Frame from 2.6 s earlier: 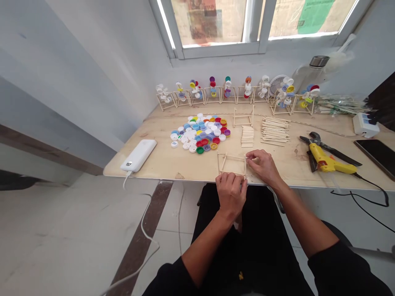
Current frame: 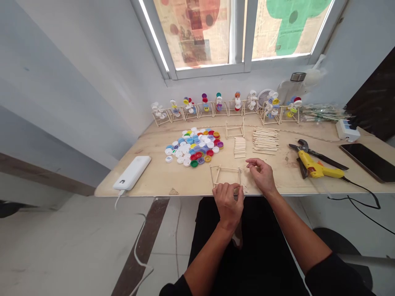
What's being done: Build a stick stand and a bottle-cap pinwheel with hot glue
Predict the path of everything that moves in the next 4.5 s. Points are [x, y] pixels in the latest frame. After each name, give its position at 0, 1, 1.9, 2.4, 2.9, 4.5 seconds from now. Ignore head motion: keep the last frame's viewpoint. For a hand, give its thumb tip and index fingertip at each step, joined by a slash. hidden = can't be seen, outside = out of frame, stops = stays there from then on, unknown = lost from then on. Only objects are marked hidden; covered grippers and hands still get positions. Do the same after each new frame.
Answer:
right hand: [251, 167]/[246, 162] [241, 170]/[238, 169] [242, 170]/[238, 169] [241, 170]/[238, 170] [241, 170]/[238, 169] [332, 169]/[325, 161]

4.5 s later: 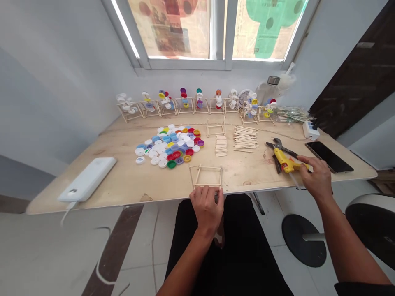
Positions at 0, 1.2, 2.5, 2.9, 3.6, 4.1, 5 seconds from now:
yellow hot glue gun: [286, 162] hidden [244, 177] stops

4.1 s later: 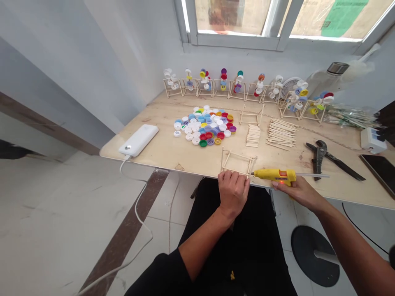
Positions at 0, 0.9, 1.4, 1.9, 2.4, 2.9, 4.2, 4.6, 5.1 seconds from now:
right hand: [272, 186]/[265, 175] [272, 187]/[265, 176] [272, 186]/[264, 176] [272, 186]/[264, 176] [271, 185]/[265, 174] [274, 186]/[267, 175] [271, 181]/[279, 185] stops

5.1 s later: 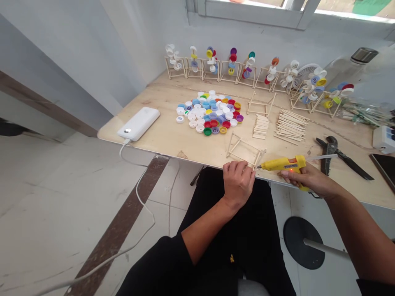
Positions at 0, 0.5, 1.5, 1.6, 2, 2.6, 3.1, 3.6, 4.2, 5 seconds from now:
yellow hot glue gun: [287, 165] [287, 165] [344, 164] [341, 164] [336, 161] [339, 164] stops
left hand: [253, 172]/[252, 174] [254, 172]/[252, 174] [254, 172]/[253, 175] [254, 173]/[253, 175] [253, 172]/[253, 175] [253, 172]/[252, 174] [253, 171]/[251, 172] [247, 161]/[246, 162] [246, 163]/[246, 165] [248, 165]/[246, 167]
right hand: [280, 176]/[286, 180] [280, 174]/[289, 179] [342, 170]/[344, 163] [344, 169]/[343, 162] [342, 172]/[343, 159] [274, 168]/[270, 166] [257, 163]/[258, 166] stops

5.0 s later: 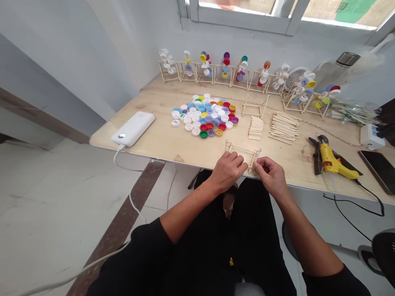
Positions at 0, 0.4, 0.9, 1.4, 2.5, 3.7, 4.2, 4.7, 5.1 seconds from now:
left hand: [245, 166]/[243, 168] [245, 166]/[244, 166] [244, 167]/[246, 166] [223, 170]/[227, 167] [226, 163]/[225, 155] [227, 162]/[228, 156] stops
right hand: [254, 164]/[255, 167] [254, 164]/[255, 168] [254, 164]/[254, 168] [271, 164]/[267, 165] [259, 162]/[256, 162] [258, 163]/[257, 167] stops

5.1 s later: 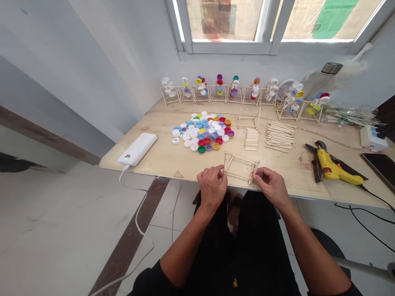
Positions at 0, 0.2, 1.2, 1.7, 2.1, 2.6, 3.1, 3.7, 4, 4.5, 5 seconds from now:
left hand: [223, 175]/[225, 169] [223, 175]/[225, 169] [224, 175]/[225, 169] [224, 175]/[224, 169] [224, 175]/[225, 169] [224, 175]/[224, 168] [223, 177]/[222, 166] [239, 193]/[241, 189] [240, 191]/[242, 188] [243, 170]/[245, 168] [233, 143]/[233, 142]
right hand: [253, 175]/[253, 178] [253, 176]/[253, 177] [254, 176]/[254, 179] [253, 176]/[254, 180] [254, 176]/[254, 179] [255, 176]/[254, 178] [256, 175]/[254, 177] [277, 171]/[271, 171] [307, 175]/[302, 173] [346, 179]/[342, 169] [334, 176]/[329, 163]

